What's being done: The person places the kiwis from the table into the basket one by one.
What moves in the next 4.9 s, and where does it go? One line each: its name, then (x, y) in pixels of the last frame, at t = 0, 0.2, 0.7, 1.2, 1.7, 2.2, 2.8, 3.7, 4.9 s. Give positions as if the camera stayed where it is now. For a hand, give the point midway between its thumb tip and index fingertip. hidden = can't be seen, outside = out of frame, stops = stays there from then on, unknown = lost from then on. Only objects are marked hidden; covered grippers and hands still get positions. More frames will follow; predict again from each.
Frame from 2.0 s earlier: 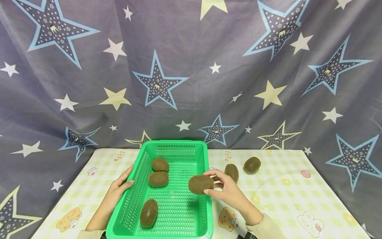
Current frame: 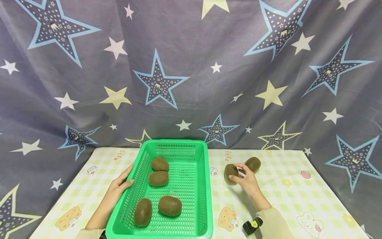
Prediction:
brown kiwi: (231, 174) (231, 174) (231, 174) (230, 174) (228, 175) (228, 173) (222, 171) (208, 176) (179, 200)
right hand: (227, 169) (227, 170) (227, 171) (225, 171) (224, 172) (223, 172) (218, 169) (203, 174) (201, 177)

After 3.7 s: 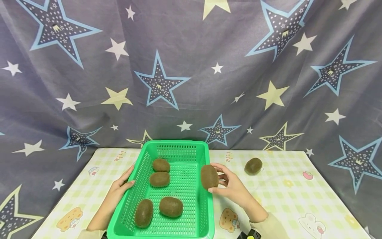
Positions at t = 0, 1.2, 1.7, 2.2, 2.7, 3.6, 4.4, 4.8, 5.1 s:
brown kiwi: (209, 177) (180, 201) stops
right hand: (205, 175) (202, 178) (220, 178) (240, 172) (251, 166) (252, 161) (250, 163) stops

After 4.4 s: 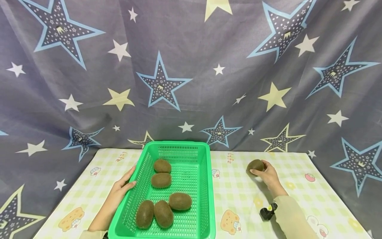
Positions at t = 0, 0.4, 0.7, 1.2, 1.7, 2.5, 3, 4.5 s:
brown kiwi: (255, 168) (256, 168) (255, 167) (254, 169) (251, 168) (243, 169) (235, 171) (213, 175)
right hand: (251, 164) (250, 164) (250, 165) (249, 166) (246, 165) (238, 166) (230, 169) (207, 173)

